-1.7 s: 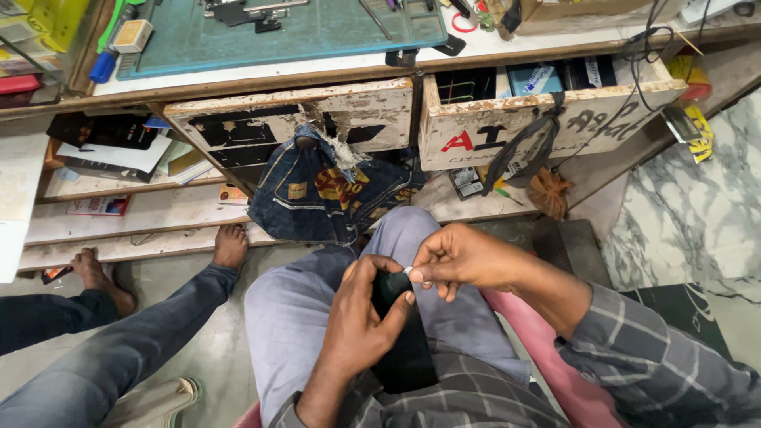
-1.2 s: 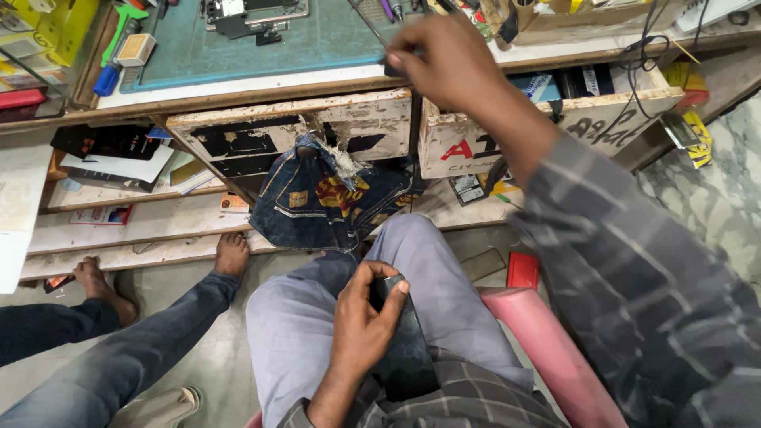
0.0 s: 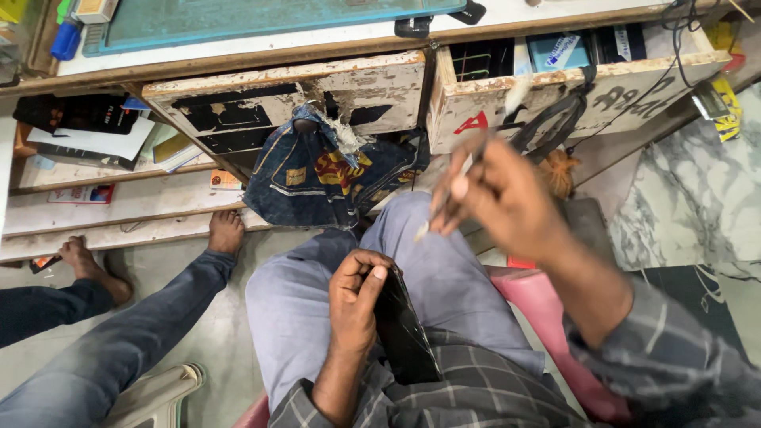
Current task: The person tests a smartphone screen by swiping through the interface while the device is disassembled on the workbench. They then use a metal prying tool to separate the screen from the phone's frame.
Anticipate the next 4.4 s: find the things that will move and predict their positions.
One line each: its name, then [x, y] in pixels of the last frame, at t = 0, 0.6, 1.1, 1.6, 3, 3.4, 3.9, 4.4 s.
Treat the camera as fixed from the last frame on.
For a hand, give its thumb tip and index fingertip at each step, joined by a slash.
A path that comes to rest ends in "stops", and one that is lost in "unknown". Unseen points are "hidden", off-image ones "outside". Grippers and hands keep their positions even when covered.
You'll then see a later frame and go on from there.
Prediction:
thin metal prying tool: [470, 163] [457, 249] [439, 241] [437, 240] [451, 274] [468, 299] [462, 295] [511, 255]
left hand: [381, 268]/[385, 266] [397, 272]/[389, 267] [409, 276]/[391, 268] [411, 277]/[393, 268] [407, 275]/[391, 265] [404, 270]/[387, 264] [406, 273]/[392, 265] [419, 282]/[401, 268]
right hand: [455, 178]/[454, 167] [434, 272]/[435, 261] [430, 245]/[426, 261] [432, 239]/[424, 256] [441, 278]/[436, 292] [452, 306]/[448, 317] [455, 295]/[448, 309] [500, 255]/[483, 263]

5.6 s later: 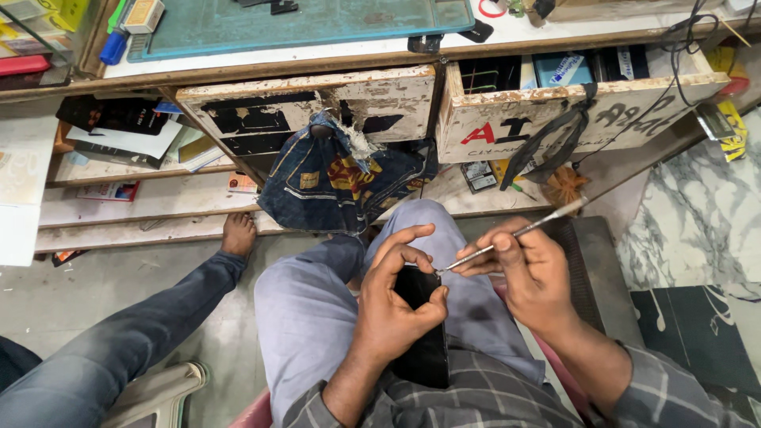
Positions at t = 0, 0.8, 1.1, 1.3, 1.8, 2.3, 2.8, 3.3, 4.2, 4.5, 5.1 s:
black smartphone with cracked screen: [420, 327] [421, 327] [421, 322] [423, 326] [432, 325] [445, 321] [457, 331] [456, 324] [468, 319] [447, 308] [452, 288]
thin metal prying tool: [510, 237] [498, 226] [506, 228] [515, 237] [528, 244] [566, 221] [513, 244] [483, 230] [494, 268] [509, 260] [514, 269]
left hand: [441, 294]/[422, 271] [464, 300]/[399, 236] [468, 310]/[399, 265] [465, 311]/[416, 282] [466, 324]/[426, 281] [472, 334]/[438, 248] [473, 352]/[452, 259] [472, 341]/[438, 251] [484, 341]/[440, 236] [442, 341]/[416, 278] [397, 289]/[412, 292]
right hand: [504, 238]/[485, 246] [492, 227]/[476, 240] [496, 235]/[479, 245] [503, 246]/[485, 258] [519, 255]/[498, 266] [553, 233]/[527, 241] [499, 255]/[481, 265] [482, 232]/[468, 246] [462, 305]/[476, 293] [473, 286]/[487, 285] [480, 280]/[495, 273]

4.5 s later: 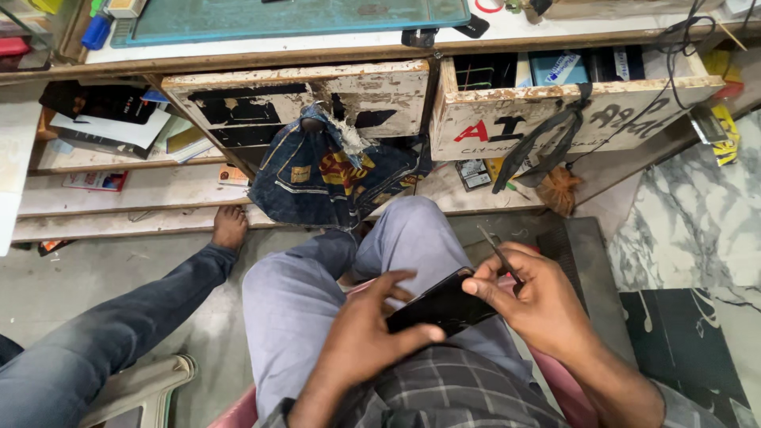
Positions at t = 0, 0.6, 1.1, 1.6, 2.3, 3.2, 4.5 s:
black smartphone with cracked screen: [442, 308] [448, 287] [425, 293] [425, 286] [394, 306] [348, 308] [354, 308]
thin metal prying tool: [505, 262] [510, 270] [497, 384] [461, 356] [408, 315] [501, 259] [495, 301]
left hand: [436, 340]/[411, 277] [392, 288]/[408, 291] [401, 308]/[393, 251] [378, 279]/[397, 256] [372, 308]/[420, 268] [264, 293]/[356, 277] [271, 279]/[361, 283]
right hand: [468, 286]/[483, 285] [476, 280]/[491, 274] [455, 341]/[469, 334] [451, 305]/[467, 293] [405, 306]/[404, 289] [469, 257]/[456, 270] [470, 316]/[454, 310]

